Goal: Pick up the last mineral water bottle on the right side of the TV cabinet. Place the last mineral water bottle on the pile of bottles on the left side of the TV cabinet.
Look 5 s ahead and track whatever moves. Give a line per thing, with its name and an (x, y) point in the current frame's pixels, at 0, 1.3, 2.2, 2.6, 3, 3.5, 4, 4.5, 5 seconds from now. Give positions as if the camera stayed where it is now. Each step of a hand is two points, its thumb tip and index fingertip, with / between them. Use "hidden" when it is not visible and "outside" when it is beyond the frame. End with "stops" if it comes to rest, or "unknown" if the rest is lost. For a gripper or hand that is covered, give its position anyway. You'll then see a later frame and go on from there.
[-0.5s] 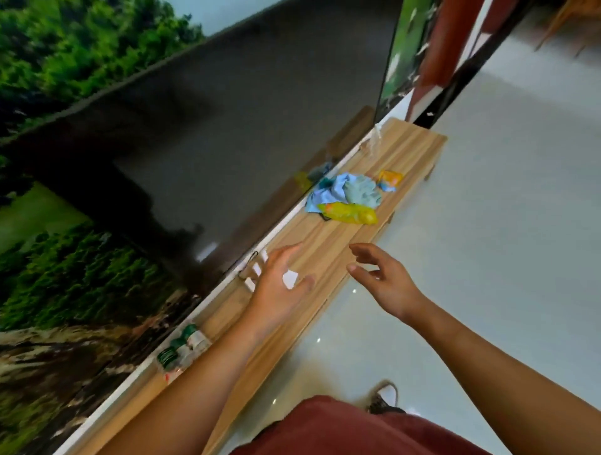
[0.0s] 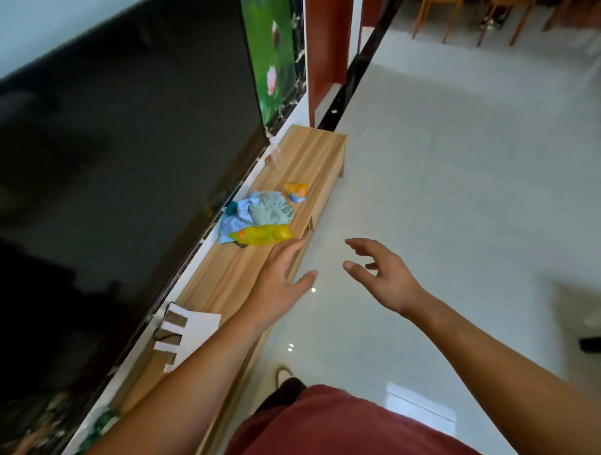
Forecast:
clear unlabeled plastic bottle with white cap: (277, 156) (277, 156) (277, 156) (277, 156) (277, 156) (277, 156) (275, 154) (290, 135) (299, 107)
left hand: (315, 271)/(307, 240) (388, 106)/(384, 93) (344, 72)/(333, 64) (310, 80)/(296, 78) (298, 94)/(284, 93) (292, 108)/(278, 109) (281, 142)/(272, 141) (291, 120)/(284, 120) (305, 86)/(296, 88)
right hand: (347, 262)/(347, 241) (410, 104)/(409, 98) (365, 60)/(357, 56) (325, 71)/(316, 69) (304, 88)/(294, 88) (300, 86)/(290, 88) (308, 87)/(298, 91) (310, 78)/(300, 83) (306, 73)/(293, 77)

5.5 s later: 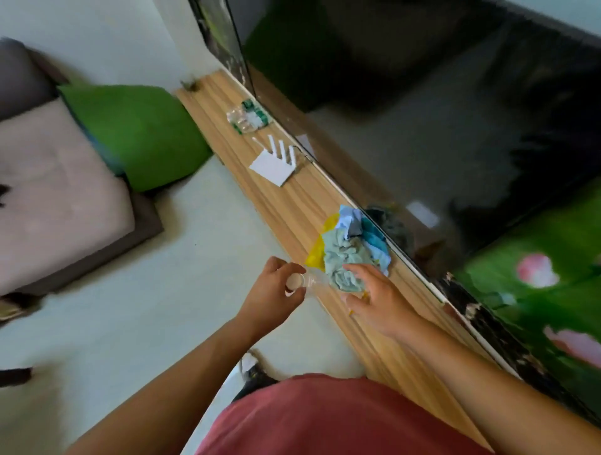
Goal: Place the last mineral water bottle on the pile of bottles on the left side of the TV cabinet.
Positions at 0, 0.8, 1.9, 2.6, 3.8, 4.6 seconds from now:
clear unlabeled plastic bottle with white cap: (311, 281) (138, 232) (130, 99) (165, 73) (235, 110) (253, 118)
left hand: (302, 290)/(303, 272) (101, 228)/(109, 220) (104, 82)/(110, 80) (137, 60)/(146, 56) (211, 105)/(218, 105) (228, 116)/(234, 116)
right hand: (343, 297)/(342, 268) (151, 227)/(150, 208) (136, 87)/(139, 77) (159, 63)/(170, 58) (217, 85)/(228, 87) (231, 104)/(241, 103)

